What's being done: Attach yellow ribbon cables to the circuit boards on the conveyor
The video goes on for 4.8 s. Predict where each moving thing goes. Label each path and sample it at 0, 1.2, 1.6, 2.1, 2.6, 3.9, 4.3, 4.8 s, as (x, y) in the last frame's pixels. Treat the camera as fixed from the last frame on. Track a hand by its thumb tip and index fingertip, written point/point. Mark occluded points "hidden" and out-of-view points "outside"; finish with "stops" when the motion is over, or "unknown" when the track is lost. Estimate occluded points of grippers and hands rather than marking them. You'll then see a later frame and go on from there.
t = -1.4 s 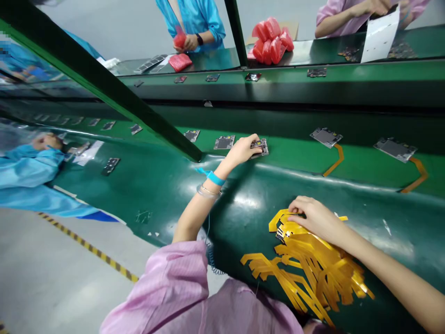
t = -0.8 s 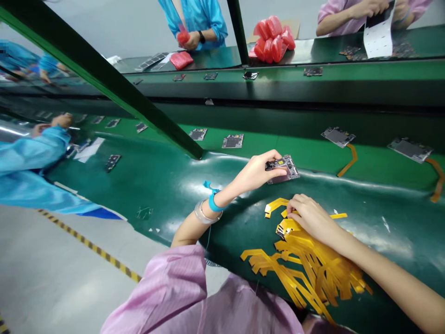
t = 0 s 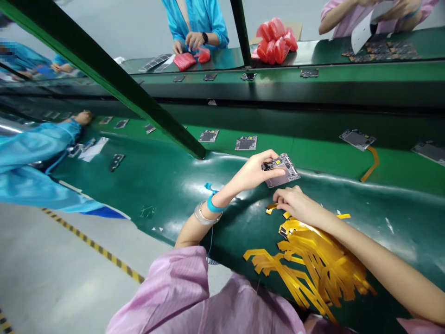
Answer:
circuit board: (281, 171) (305, 228) (300, 235) (299, 237) (297, 216) (427, 153) stops
circuit board: (209, 135) (209, 135) (209, 135) (209, 135) (209, 135) (260, 146) (296, 213) (302, 220)
yellow ribbon cable: (274, 206) (340, 220) (328, 229) (327, 233) (326, 211) (409, 163) stops
yellow ribbon cable: hidden hidden hidden hidden hidden (292, 202) (321, 212) (326, 216)
left hand: (286, 172)/(278, 166) (327, 226)/(317, 216) (320, 238)/(313, 231) (321, 242)/(311, 233) (312, 197)/(304, 198) (267, 153)/(263, 146) (308, 226)/(294, 218) (317, 231)/(301, 218)
right hand: (278, 202)/(277, 206) (340, 227)/(339, 228) (326, 239)/(324, 244) (323, 245)/(320, 249) (311, 214)/(311, 214) (301, 201)/(299, 204) (315, 215)/(316, 216) (324, 223)/(323, 222)

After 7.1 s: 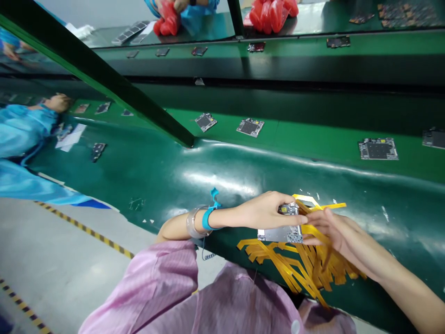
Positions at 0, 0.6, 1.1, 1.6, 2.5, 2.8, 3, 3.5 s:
circuit board: (282, 225) (316, 124) (370, 129) stops
circuit board: (205, 122) (205, 122) (213, 123) (273, 173) (297, 217) (290, 226) (289, 231) (289, 232)
yellow ribbon cable: (313, 230) (351, 157) (416, 153) stops
yellow ribbon cable: hidden hidden hidden (303, 203) (335, 218) (321, 227) (316, 235) (316, 236)
left hand: (310, 222)/(290, 223) (233, 128)/(234, 115) (212, 128)/(218, 116) (276, 171)/(268, 164) (316, 209)/(301, 205) (313, 227)/(302, 218) (310, 234)/(298, 226) (311, 236)/(300, 228)
right hand: (316, 214)/(304, 224) (327, 129)/(328, 133) (298, 202)/(300, 203) (310, 200)/(307, 202) (326, 219)/(326, 202) (316, 226)/(323, 236) (312, 229)/(319, 239) (311, 232)/(319, 243)

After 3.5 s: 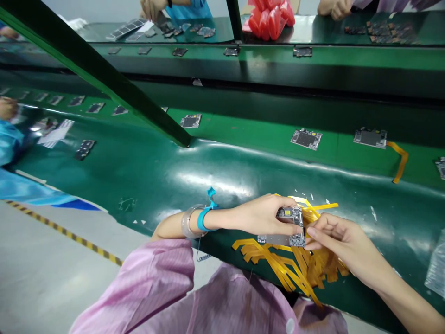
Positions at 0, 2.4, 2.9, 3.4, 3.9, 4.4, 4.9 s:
circuit board: (285, 228) (375, 143) stops
circuit board: hidden (176, 117) (176, 117) (176, 117) (195, 113) (209, 111) (316, 221)
yellow ribbon cable: (310, 232) (421, 165) stops
yellow ribbon cable: hidden hidden hidden hidden (302, 216) (368, 228) (359, 229)
right hand: (305, 231)/(312, 241) (319, 204)/(313, 202) (278, 215)/(277, 216) unknown

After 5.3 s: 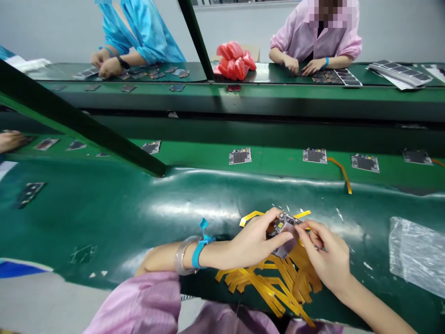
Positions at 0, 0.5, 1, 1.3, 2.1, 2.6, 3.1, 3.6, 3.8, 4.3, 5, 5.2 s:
circuit board: (285, 233) (271, 239) (266, 241) (267, 242) (259, 227) (235, 152) stops
circuit board: hidden hidden hidden hidden (142, 151) (142, 151) (142, 151) (142, 151) (149, 150) (162, 149) (257, 257) (258, 252)
yellow ribbon cable: (308, 231) (299, 238) (291, 245) (289, 248) (280, 223) (321, 171) stops
yellow ribbon cable: hidden hidden hidden hidden hidden hidden hidden (250, 219) (261, 221) (303, 234) (282, 244) (289, 235)
left hand: (292, 234)/(284, 229) (291, 244)/(282, 239) (285, 248)/(279, 242) (284, 250)/(276, 245) (275, 210)/(269, 221) (209, 179)/(212, 177) (230, 184)/(234, 184) (188, 158)/(195, 150) (178, 145)/(176, 136) (185, 137)/(179, 134) (263, 249)/(258, 243) (263, 249)/(253, 246)
right hand: (301, 230)/(299, 227) (300, 243)/(315, 257) (293, 251)/(311, 265) (289, 255)/(304, 267) (276, 229)/(276, 230) (258, 149)/(259, 145) (264, 235)/(264, 235) (267, 223)/(269, 226) (279, 224)/(278, 223) (304, 224)/(302, 219) (284, 244)/(291, 251) (292, 237)/(294, 234)

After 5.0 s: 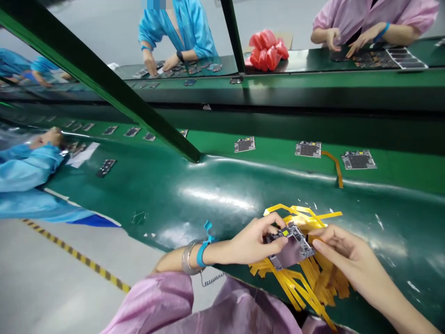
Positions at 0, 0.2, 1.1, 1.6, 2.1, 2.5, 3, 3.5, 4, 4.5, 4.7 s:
circuit board: (291, 246) (292, 241) (287, 241) (285, 246) (283, 239) (272, 219) (248, 137) (261, 139) stops
circuit board: (149, 137) (149, 137) (149, 137) (149, 137) (149, 137) (149, 137) (149, 137) (149, 137) (149, 137) (194, 134) (202, 134)
yellow ribbon cable: (321, 238) (329, 231) (313, 242) (308, 251) (302, 244) (291, 217) (268, 155) (282, 151) stops
yellow ribbon cable: hidden hidden hidden hidden hidden hidden (274, 208) (274, 208) (269, 208) (295, 211) (301, 213)
left hand: (290, 242)/(283, 235) (289, 242)/(279, 237) (305, 244)/(298, 237) (300, 256)/(300, 246) (298, 250)/(286, 242) (279, 213)/(280, 210) (248, 199)/(251, 193) (259, 189)/(263, 188) (236, 160)/(242, 158) (214, 136)/(209, 129) (214, 137)/(209, 132)
right hand: (313, 240)/(319, 250) (322, 235)/(323, 233) (318, 246)/(323, 261) (308, 259)/(316, 272) (307, 248)/(307, 260) (288, 224)/(286, 226) (266, 140)/(267, 137) (279, 211)/(275, 207) (277, 204)/(274, 209) (303, 217)/(299, 217) (311, 226)/(306, 225)

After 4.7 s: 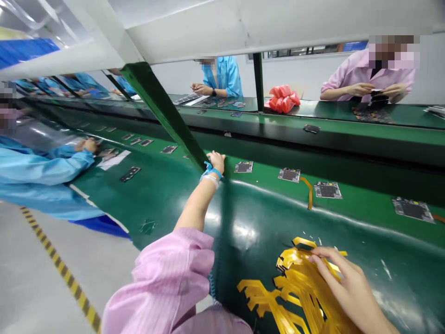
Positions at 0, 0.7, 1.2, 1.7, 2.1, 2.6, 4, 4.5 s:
circuit board: (222, 158) (270, 180) (312, 264) (307, 258) (302, 269) (302, 270) (298, 266) (275, 216)
yellow ribbon cable: (306, 244) (337, 255) (336, 277) (339, 271) (326, 278) (326, 281) (321, 276) (301, 230)
left hand: (230, 161)/(226, 155) (265, 184)/(261, 182) (307, 284)/(302, 280) (317, 262)/(310, 268) (314, 288)/(300, 285) (315, 290)/(299, 287) (315, 269)/(300, 279) (263, 208)/(265, 205)
right hand: (315, 260)/(310, 259) (330, 255)/(331, 253) (326, 276)/(324, 278) (338, 281)/(337, 285) (322, 284)/(326, 298) (323, 286)/(325, 298) (333, 273)/(316, 279) (283, 218)/(284, 220)

